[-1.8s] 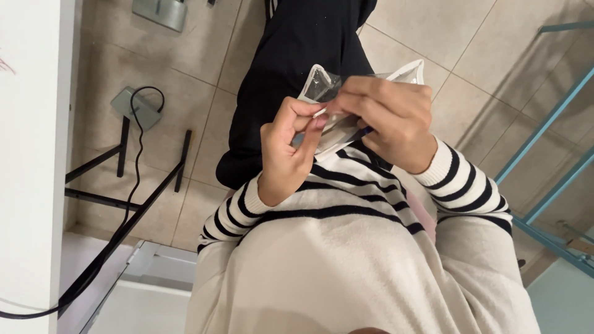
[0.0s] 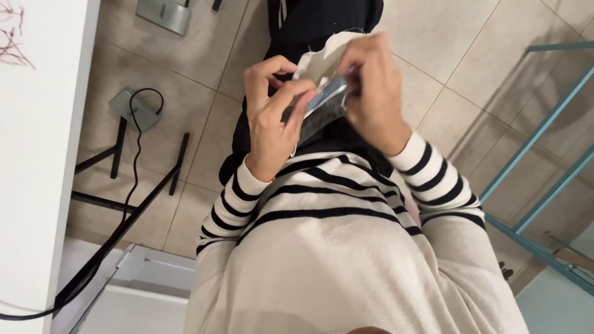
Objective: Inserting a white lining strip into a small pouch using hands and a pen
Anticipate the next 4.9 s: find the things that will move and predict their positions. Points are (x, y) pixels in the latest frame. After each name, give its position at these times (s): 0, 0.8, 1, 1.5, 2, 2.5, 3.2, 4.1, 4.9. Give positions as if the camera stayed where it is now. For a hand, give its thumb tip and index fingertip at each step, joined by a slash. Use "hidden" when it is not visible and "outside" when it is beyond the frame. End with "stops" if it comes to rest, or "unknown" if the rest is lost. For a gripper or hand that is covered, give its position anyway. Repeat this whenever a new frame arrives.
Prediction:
clear and blue pouch with white trim: (327, 85) (311, 79) (315, 77) (315, 77) (315, 77) (329, 71) (344, 63) (345, 66) (348, 70)
slim pink and white tweezers: hidden hidden hidden hidden hidden hidden (339, 87) (350, 94) (348, 127)
left hand: (311, 86)/(315, 89) (261, 52)/(258, 41) outside (134, 34)/(45, 6) (284, 87)/(269, 83) (299, 77)/(297, 59) (304, 100)/(304, 98) (302, 99)/(303, 95) (305, 101)/(306, 101)

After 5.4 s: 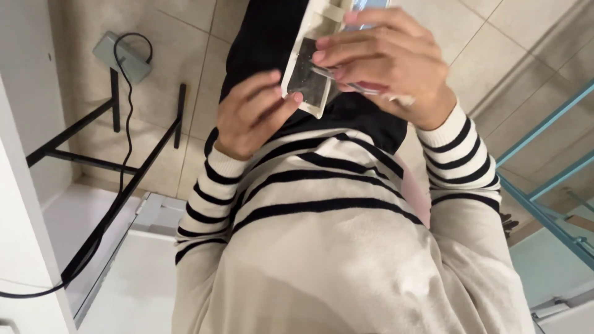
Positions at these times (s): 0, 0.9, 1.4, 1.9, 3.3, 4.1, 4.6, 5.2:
clear and blue pouch with white trim: (327, 35) (366, 39) (366, 37) (341, 63) (379, 77) (376, 54) (348, 89) (357, 103)
slim pink and white tweezers: (364, 88) (369, 92) (397, 89) (357, 120) (456, 130) (494, 112) (451, 124) (481, 154)
left hand: (297, 92)/(296, 94) (322, 74)/(327, 55) (320, 74)/(320, 45) (370, 48)/(342, 27) (372, 80)/(383, 64) (314, 81)/(314, 74) (310, 101)/(308, 53) (306, 105)/(304, 92)
right hand: (340, 88)/(343, 79) (347, 81)/(362, 84) (372, 75)/(387, 70) (341, 113)/(342, 112) (426, 98)/(445, 100) (444, 103)/(474, 88) (397, 110)/(404, 93) (422, 127)/(434, 113)

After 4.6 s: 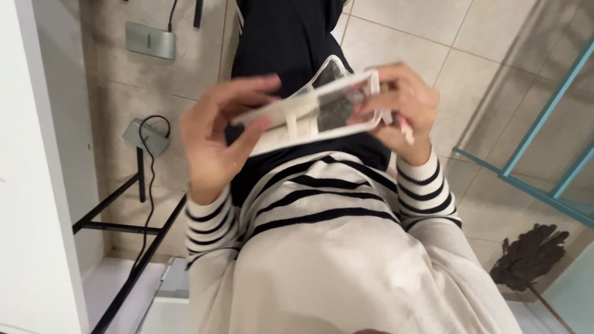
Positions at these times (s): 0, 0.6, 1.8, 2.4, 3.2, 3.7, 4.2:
clear and blue pouch with white trim: (311, 111) (324, 123) (271, 62) (256, 51) (286, 98) (281, 79) (282, 79)
slim pink and white tweezers: (402, 122) (439, 144) (287, 51) (333, 67) (331, 25) (325, 30) (302, 33)
left hand: (274, 121)/(265, 87) (273, 125)/(272, 117) (240, 43)/(246, 42) (216, 80)/(212, 80) (264, 77)/(244, 39) (253, 65)/(240, 48) (260, 43)/(262, 36)
right hand: (355, 121)/(359, 107) (384, 132)/(391, 119) (272, 34)/(272, 36) (312, 68)/(327, 78) (316, 60)/(303, 51) (343, 5)/(313, 28) (284, 38)/(285, 28)

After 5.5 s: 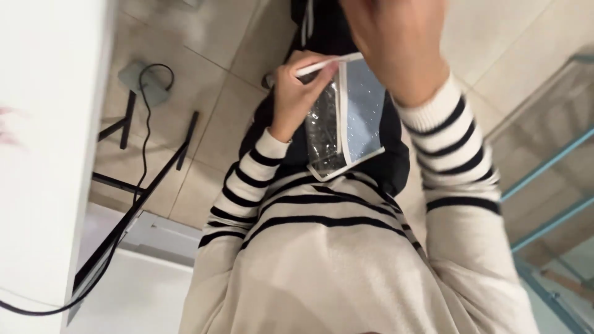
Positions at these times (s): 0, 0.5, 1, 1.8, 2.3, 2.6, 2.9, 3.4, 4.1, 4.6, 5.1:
clear and blue pouch with white trim: (343, 116) (342, 96) (339, 107) (342, 95) (345, 94) stops
black thread snips: hidden hidden hidden (333, 76) (337, 69) (360, 62) (354, 65) (352, 63) (351, 64) (357, 59) (357, 63)
left hand: (338, 65)/(339, 61) (313, 55)/(316, 46) (308, 63)/(311, 47) (311, 64)/(321, 56) (314, 65)/(324, 63) (316, 61)/(322, 63) (338, 47)/(342, 50) (334, 48)/(340, 40) stops

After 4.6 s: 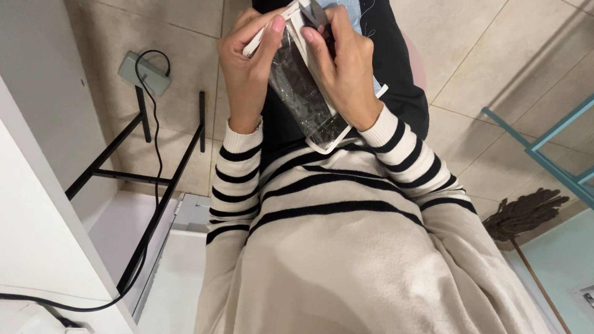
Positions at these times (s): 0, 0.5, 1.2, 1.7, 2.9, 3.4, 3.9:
clear and blue pouch with white trim: (316, 71) (315, 70) (316, 70) (317, 70) (318, 72) (322, 70) (329, 66)
black thread snips: (320, 23) (323, 27) (326, 20) (324, 26) (347, 12) hidden hidden
right hand: (308, 29)/(320, 33) (310, 33)/(321, 32) (315, 22)/(327, 24) (310, 31)/(323, 37) (334, 10)/(341, 13) unknown

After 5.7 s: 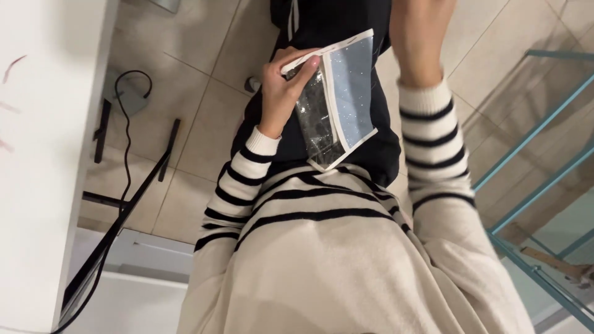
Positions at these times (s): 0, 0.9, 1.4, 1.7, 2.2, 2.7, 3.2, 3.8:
slim pink and white tweezers: hidden (390, 42) (452, 43) (367, 59) (376, 55) (365, 59) stops
right hand: outside (374, 41)/(377, 40) (422, 32)/(438, 23) (353, 58)/(359, 54) (360, 51)/(364, 51) (351, 56)/(354, 53) stops

